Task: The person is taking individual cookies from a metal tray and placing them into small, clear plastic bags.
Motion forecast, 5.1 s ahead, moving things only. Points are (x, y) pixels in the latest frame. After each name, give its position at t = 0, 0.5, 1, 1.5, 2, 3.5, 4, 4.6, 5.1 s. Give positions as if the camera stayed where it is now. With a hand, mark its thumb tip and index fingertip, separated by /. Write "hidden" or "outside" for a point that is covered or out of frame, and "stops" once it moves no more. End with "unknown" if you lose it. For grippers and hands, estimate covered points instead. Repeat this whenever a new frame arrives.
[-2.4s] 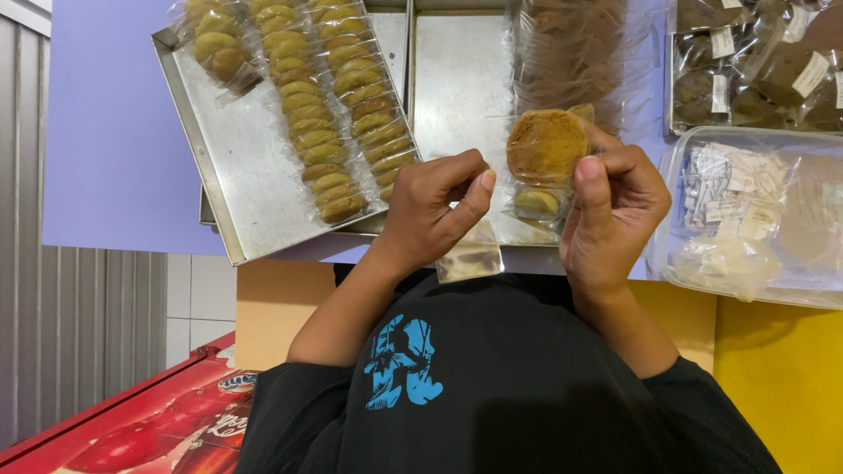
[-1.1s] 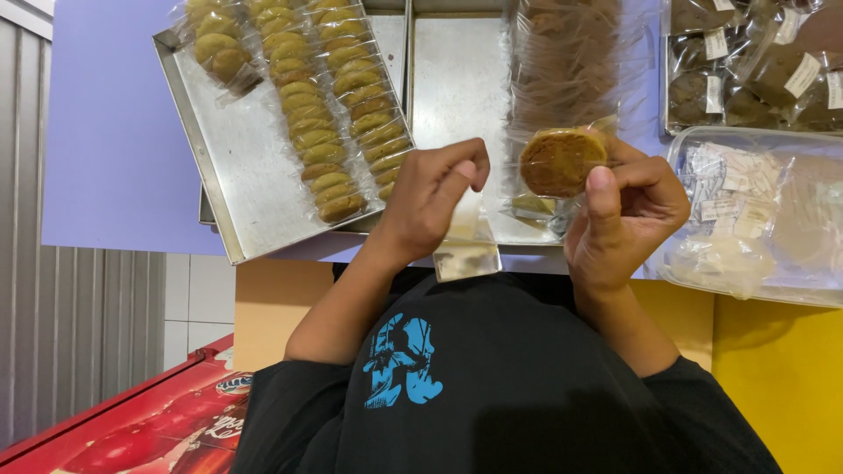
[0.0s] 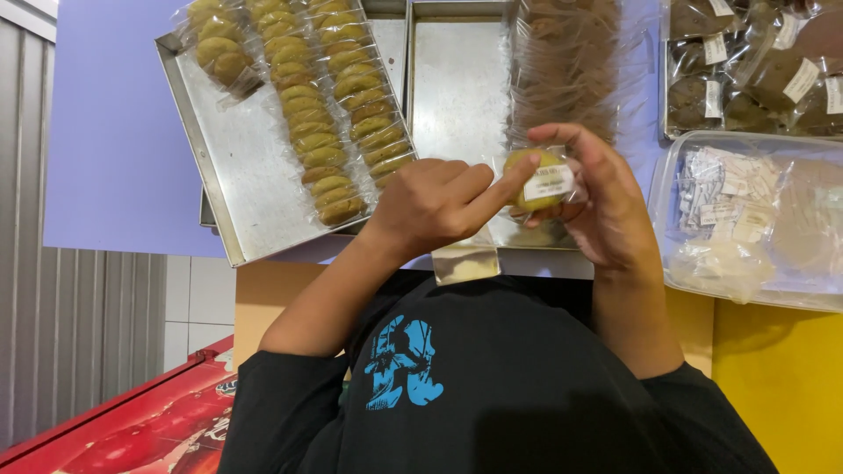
round golden cookie in labelled wrapper: (537, 179) (516, 173) (197, 68) (234, 74) stops
small clear plastic bag: hidden hidden hidden hidden hidden hidden (453, 198) (461, 187) (481, 167)
left hand: (498, 170)/(524, 162) (513, 194)/(478, 115) (224, 88)/(190, 62) (254, 91)/(195, 37) (259, 108)/(177, 3) (405, 184)/(436, 127) (439, 205)/(423, 190) (445, 134)/(479, 169) (480, 163)/(493, 178)
right hand: (597, 152)/(538, 135) (511, 199)/(536, 173) (512, 195)/(541, 158) (524, 193)/(548, 164) (528, 192)/(549, 168) (452, 244)/(447, 232) (459, 217)/(463, 216) (488, 208)/(481, 218) (571, 161)/(585, 136)

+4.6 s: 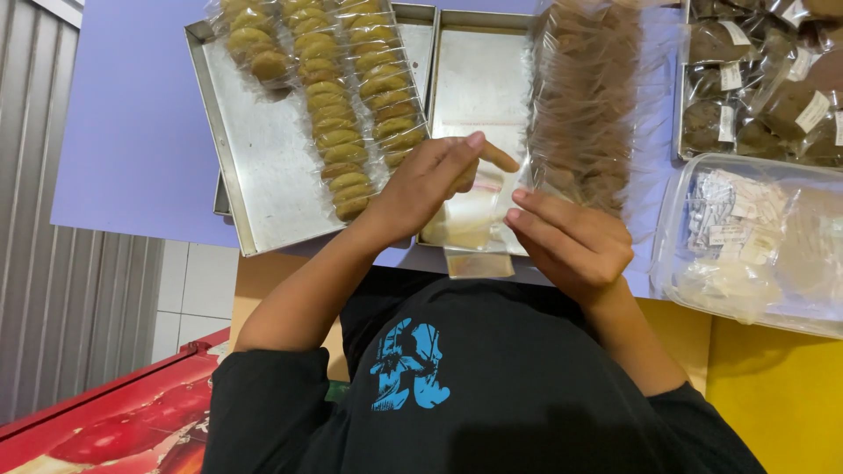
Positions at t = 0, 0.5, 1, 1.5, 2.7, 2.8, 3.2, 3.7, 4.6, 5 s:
round yellow-green cookie: (547, 210) (547, 210) (547, 210) (545, 203) hidden hidden hidden (451, 190) hidden hidden
small clear plastic bag: (490, 187) (510, 169) (488, 170) hidden (540, 196) (543, 196) (490, 178) (457, 166) (524, 187) (532, 175)
left hand: (482, 134)/(508, 171) (511, 165)/(520, 181) (491, 162)/(486, 178) (526, 161)/(485, 123) (539, 202)/(495, 217) (540, 203)/(498, 217) (498, 170)/(470, 197) (455, 170)/(421, 210) (523, 184)/(495, 192) (521, 177)/(501, 187)
right hand: (514, 210)/(507, 219) (601, 168)/(616, 145) (570, 206)/(586, 186) (561, 206)/(567, 196) (551, 182)/(560, 186) (550, 186)/(560, 188) (523, 230)/(542, 211) (462, 241)/(460, 216) (537, 191)/(537, 184) (529, 190)/(536, 180)

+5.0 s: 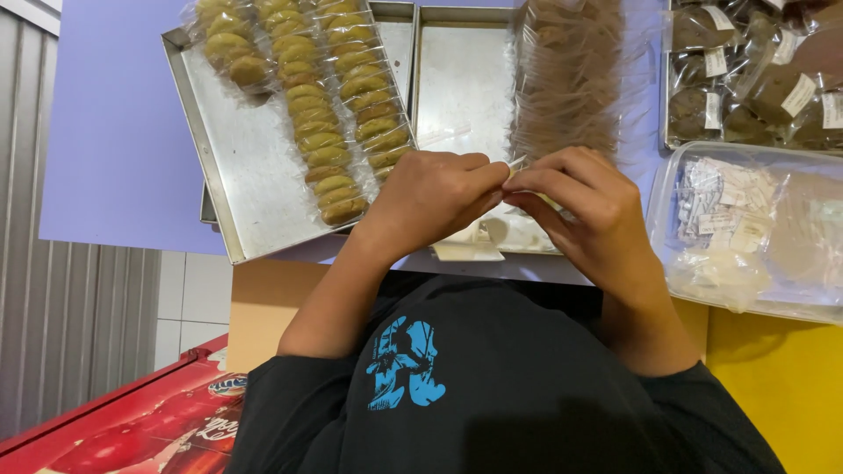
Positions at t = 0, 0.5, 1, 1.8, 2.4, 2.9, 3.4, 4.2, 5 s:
small clear plastic bag: (510, 175) (508, 190) (519, 194) (508, 183) (508, 184) (508, 184) (504, 191) (514, 192) (497, 194)
metal tray of wrapped brown cakes: (759, 72) (759, 72) (759, 72) (759, 72) (759, 72) (790, 77) (792, 76) (756, 80) (756, 80)
left hand: (500, 177)/(481, 188) (507, 190)/(486, 192) (516, 207)/(504, 209) (503, 196)/(501, 201) (502, 198)/(490, 207) (498, 190)/(455, 206) (494, 196)/(455, 213) (503, 197)/(471, 217) (495, 194)/(461, 215)
right hand: (507, 191)/(513, 180) (508, 191)/(516, 193) (517, 202)/(525, 204) (497, 200)/(502, 195) (500, 196)/(511, 206) (675, 90)/(675, 95) (670, 95)/(675, 105) (697, 85)/(689, 87) unknown

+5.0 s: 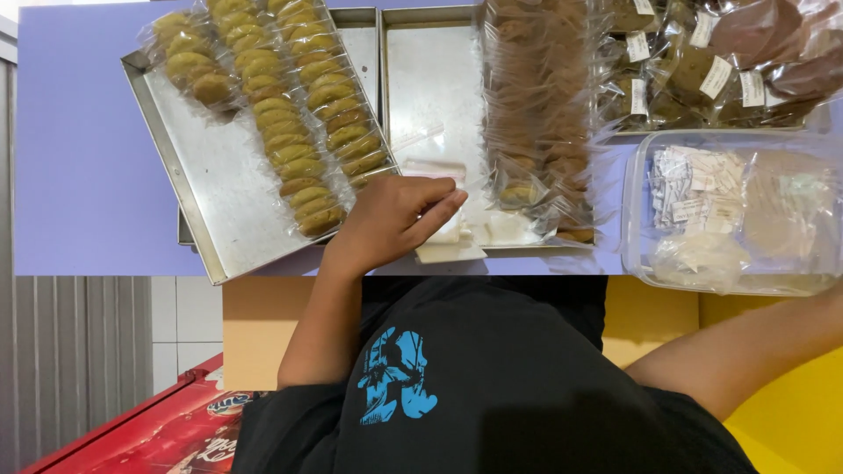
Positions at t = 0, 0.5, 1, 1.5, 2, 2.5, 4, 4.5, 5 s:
round yellow-green cookie: hidden hidden hidden hidden (473, 205) hidden (383, 199) (355, 207) (311, 232)
small clear plastic bag: (462, 198) (476, 194) (475, 197) (474, 200) (474, 200) (409, 166) (389, 176) (357, 199) (310, 237)
stack of clear plastic bags: (445, 226) (445, 226) (445, 226) (445, 226) (445, 226) (445, 226) (420, 207) (421, 216) (424, 220)
left hand: (459, 198)/(428, 221) (476, 202)/(461, 214) (460, 203)/(458, 208) (474, 204)/(457, 217) (457, 201)/(476, 197) (412, 166)/(395, 205) (386, 164)/(374, 209) (348, 192)/(335, 233) (299, 235)/(300, 261)

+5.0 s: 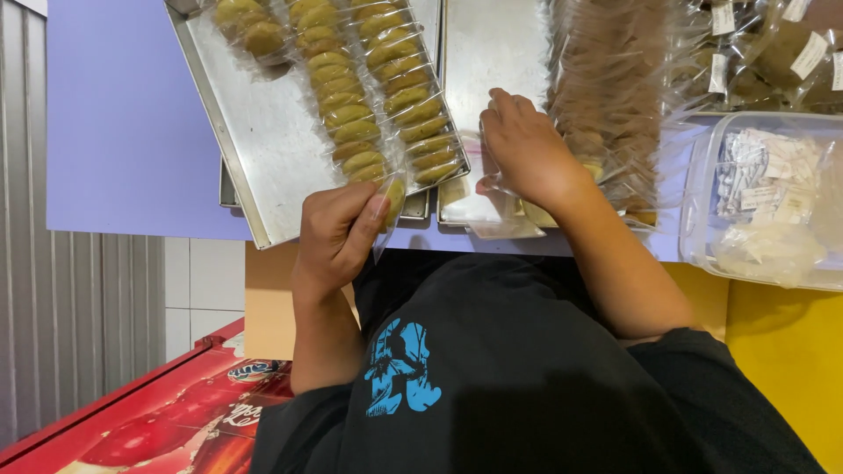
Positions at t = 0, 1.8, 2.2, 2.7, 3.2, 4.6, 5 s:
round yellow-green cookie: (391, 199) (428, 188) stops
small clear plastic bag: (390, 204) (427, 173) (430, 173) (431, 173) (429, 173) (434, 178) (434, 178)
stack of clear plastic bags: (485, 195) (504, 186) stops
left hand: (383, 200)/(375, 229) (411, 175)/(398, 223) (419, 181)/(400, 216) (421, 178)/(403, 214) (418, 180)/(402, 215) (424, 173)/(404, 223) (424, 182)/(401, 217)
right hand: (483, 192)/(494, 129) outside (841, 211)/outside outside (834, 174)/outside outside (841, 172)/outside

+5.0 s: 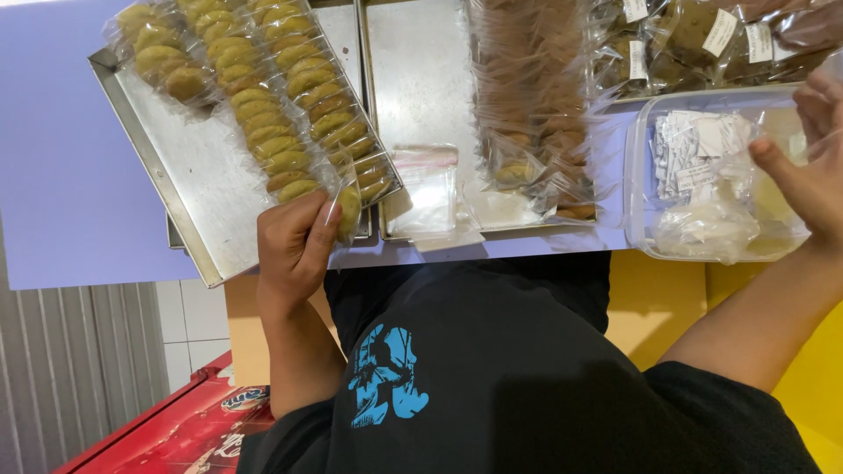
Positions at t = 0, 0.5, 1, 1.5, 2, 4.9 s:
round yellow-green cookie: (348, 211) (346, 212) (350, 211) (346, 211) (353, 208) (371, 195)
small clear plastic bag: (345, 200) (343, 200) (348, 201) (345, 200) (350, 198) (370, 187)
left hand: (332, 206)/(319, 241) (330, 208)/(320, 242) (334, 207)/(325, 243) (333, 206)/(324, 242) (339, 202)/(329, 239) (364, 189)/(352, 236)
right hand: (757, 140)/(807, 79) (836, 100)/(802, 117) (792, 151)/(782, 108) (823, 135)/(810, 146) (777, 134)/(795, 111) unknown

